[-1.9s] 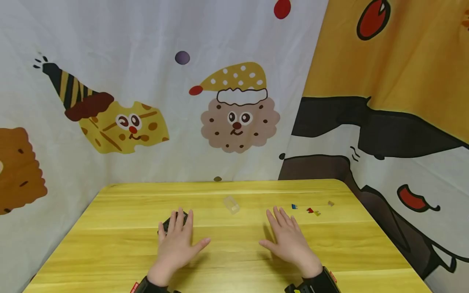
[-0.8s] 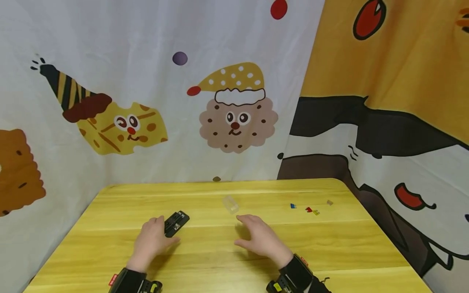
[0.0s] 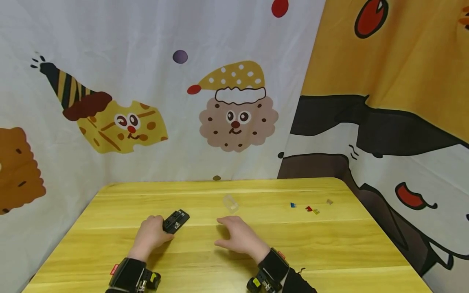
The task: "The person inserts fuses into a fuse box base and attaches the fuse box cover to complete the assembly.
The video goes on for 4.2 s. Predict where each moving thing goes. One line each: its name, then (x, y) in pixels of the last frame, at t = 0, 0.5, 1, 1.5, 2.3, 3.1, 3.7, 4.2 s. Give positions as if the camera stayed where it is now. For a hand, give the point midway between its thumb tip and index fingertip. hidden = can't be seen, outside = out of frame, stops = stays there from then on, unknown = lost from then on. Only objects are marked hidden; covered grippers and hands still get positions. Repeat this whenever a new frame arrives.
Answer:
black fuse box base: (174, 222) (180, 223) (194, 224) (209, 230) (233, 234) (239, 238) stops
left hand: (169, 234) (173, 234) (190, 235) (204, 238) (227, 240) (232, 243) (229, 243) (228, 242)
right hand: (218, 233) (212, 231) (215, 226) (224, 227) (247, 235) (254, 242) stops

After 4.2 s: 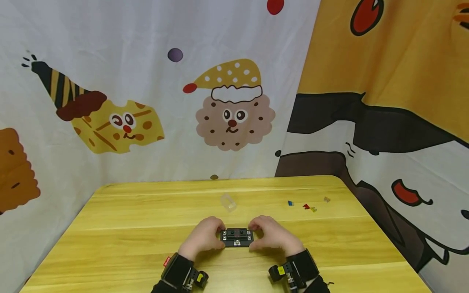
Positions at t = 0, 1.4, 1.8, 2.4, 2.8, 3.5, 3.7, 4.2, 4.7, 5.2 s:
right hand: (251, 239) (314, 215) (323, 214) (332, 201) stops

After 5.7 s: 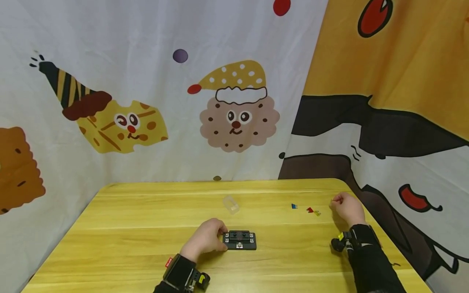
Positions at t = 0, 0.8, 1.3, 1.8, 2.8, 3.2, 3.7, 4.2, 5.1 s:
tan blade fuse: (332, 202) (319, 203) (300, 205) (277, 206) (245, 221) (237, 226) (233, 229) stops
right hand: (339, 205) (325, 205) (307, 205) (283, 208) (249, 222) (242, 227) (237, 231) stops

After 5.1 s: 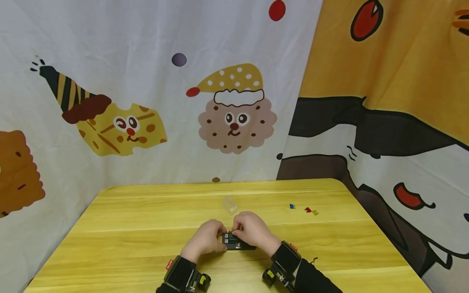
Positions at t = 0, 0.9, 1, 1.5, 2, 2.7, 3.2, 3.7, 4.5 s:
right hand: (236, 234) (235, 235) (235, 235) (235, 235) (236, 235) (245, 229) (261, 224) (282, 218) (303, 211)

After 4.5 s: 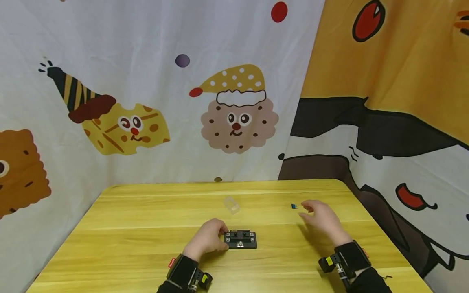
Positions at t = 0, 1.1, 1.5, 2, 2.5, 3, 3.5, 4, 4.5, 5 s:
right hand: (304, 211) (322, 214) (321, 215) (321, 216) (320, 217) (319, 216) (320, 215) (320, 213) (321, 213) (323, 209)

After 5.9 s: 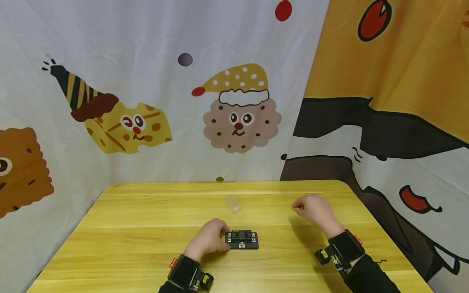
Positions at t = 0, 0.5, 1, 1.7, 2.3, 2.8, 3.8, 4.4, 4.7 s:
yellow blade fuse: (292, 208) (275, 215) (260, 222) (248, 229) stops
right hand: (297, 210) (280, 216) (264, 222) (251, 229) stops

